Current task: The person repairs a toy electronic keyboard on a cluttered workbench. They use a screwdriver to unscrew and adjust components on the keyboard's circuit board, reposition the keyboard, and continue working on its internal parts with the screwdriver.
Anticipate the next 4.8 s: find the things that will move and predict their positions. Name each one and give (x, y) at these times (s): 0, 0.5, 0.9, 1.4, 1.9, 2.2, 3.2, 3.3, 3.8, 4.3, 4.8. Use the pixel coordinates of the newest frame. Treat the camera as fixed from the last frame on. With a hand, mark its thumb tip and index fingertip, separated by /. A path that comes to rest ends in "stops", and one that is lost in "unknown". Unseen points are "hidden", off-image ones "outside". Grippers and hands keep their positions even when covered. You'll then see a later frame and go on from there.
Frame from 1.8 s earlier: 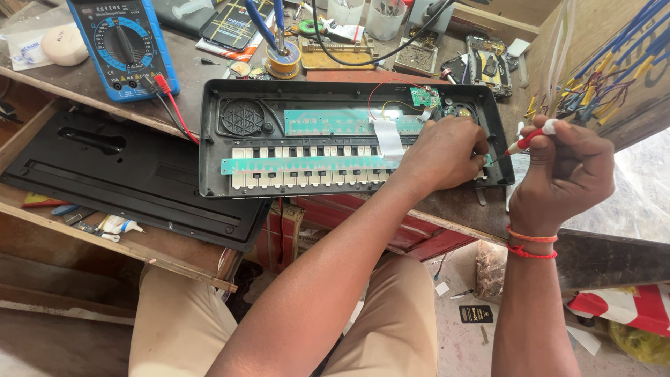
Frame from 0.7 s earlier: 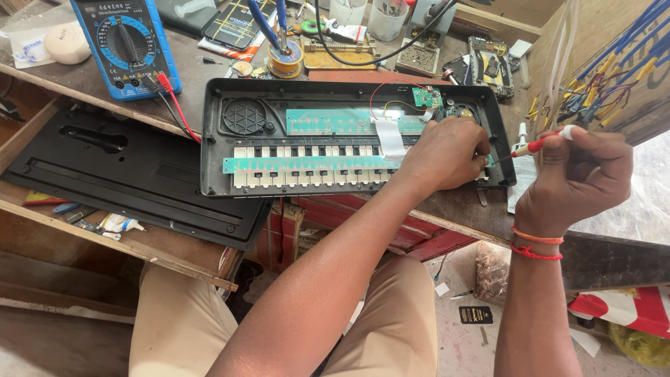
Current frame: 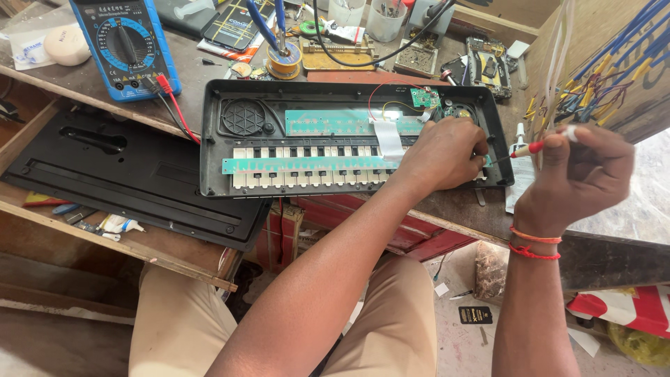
right hand: (556, 134)/(572, 144) (555, 128)/(574, 137) (559, 127)/(574, 139) (552, 128)/(571, 130) (548, 134)/(576, 138) (558, 134)/(573, 140) (549, 132)/(569, 131) (548, 133)/(572, 136) (552, 134)/(571, 134) (549, 132)/(579, 140) (545, 132)/(577, 136)

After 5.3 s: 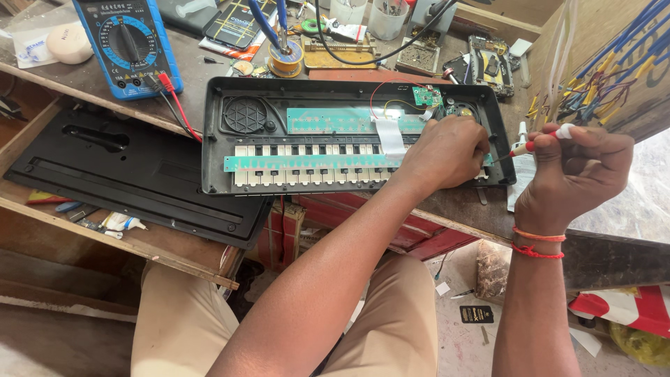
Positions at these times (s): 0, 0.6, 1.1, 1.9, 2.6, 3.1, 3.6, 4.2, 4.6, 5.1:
red and cream screwdriver: (531, 146) (531, 139) (534, 144) (563, 140) (546, 153) (545, 162) (543, 117) (476, 80) (473, 58) (491, 57)
opened black toy keyboard: (356, 136) (356, 136) (356, 136) (356, 136) (356, 136) (356, 136) (356, 136) (356, 136) (366, 144) (372, 136)
left hand: (477, 155)/(479, 156) (476, 154)/(479, 156) (476, 154)/(479, 156) (475, 151)/(481, 152) (473, 148)/(478, 134) (296, 193)/(294, 179) (257, 196)/(199, 150) (263, 199)/(214, 154) (251, 199)/(213, 160) (238, 194)/(206, 165)
right hand: (537, 133)/(576, 141) (548, 132)/(574, 129) (546, 134)/(578, 138) (590, 140)/(622, 136) (587, 125)/(578, 125) (556, 128)/(565, 120) (524, 126)/(538, 126) (485, 58)/(496, 54) (481, 29)/(494, 17) (513, 33)/(519, 21)

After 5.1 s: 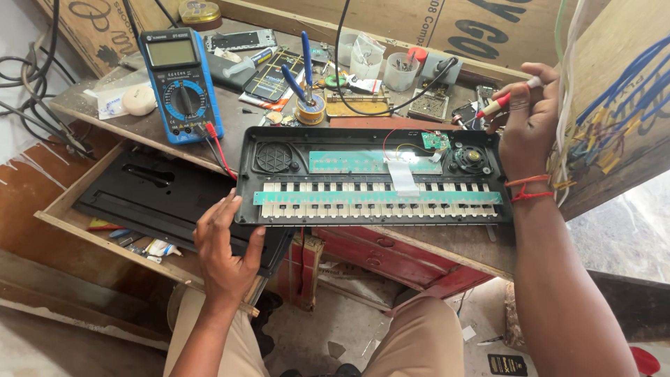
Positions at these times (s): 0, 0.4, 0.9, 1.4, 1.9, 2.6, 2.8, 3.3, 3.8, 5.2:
red and cream screwdriver: (498, 104) (486, 111) (485, 112) (444, 129) (464, 131) (439, 155) (439, 155) (441, 153) (458, 148) (485, 110)
thin red and yellow wires: (398, 143) (398, 143) (398, 143) (398, 143) (398, 143) (399, 147) (399, 147) (400, 146) (415, 161) (424, 170)
right hand: (516, 83)/(522, 73) (504, 89)/(508, 79) (499, 90)/(506, 84) (455, 124)/(466, 112) (445, 135)/(450, 115) (419, 173)/(411, 146) (419, 173)/(412, 149) (421, 162)/(414, 142) (433, 159)/(428, 127) (500, 83)/(518, 81)

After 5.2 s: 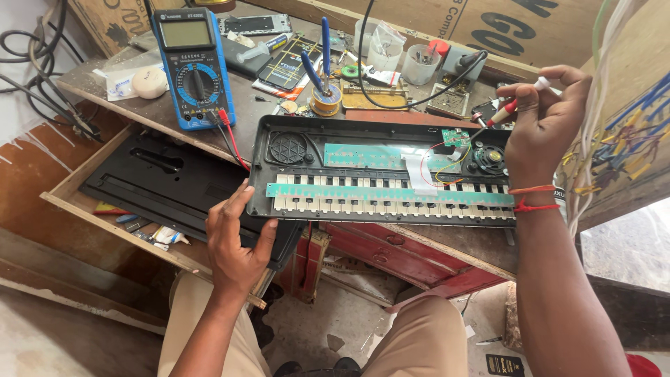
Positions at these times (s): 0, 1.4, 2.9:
right hand: (525, 81)/(543, 80) (513, 92)/(541, 93) (518, 99)/(539, 82)

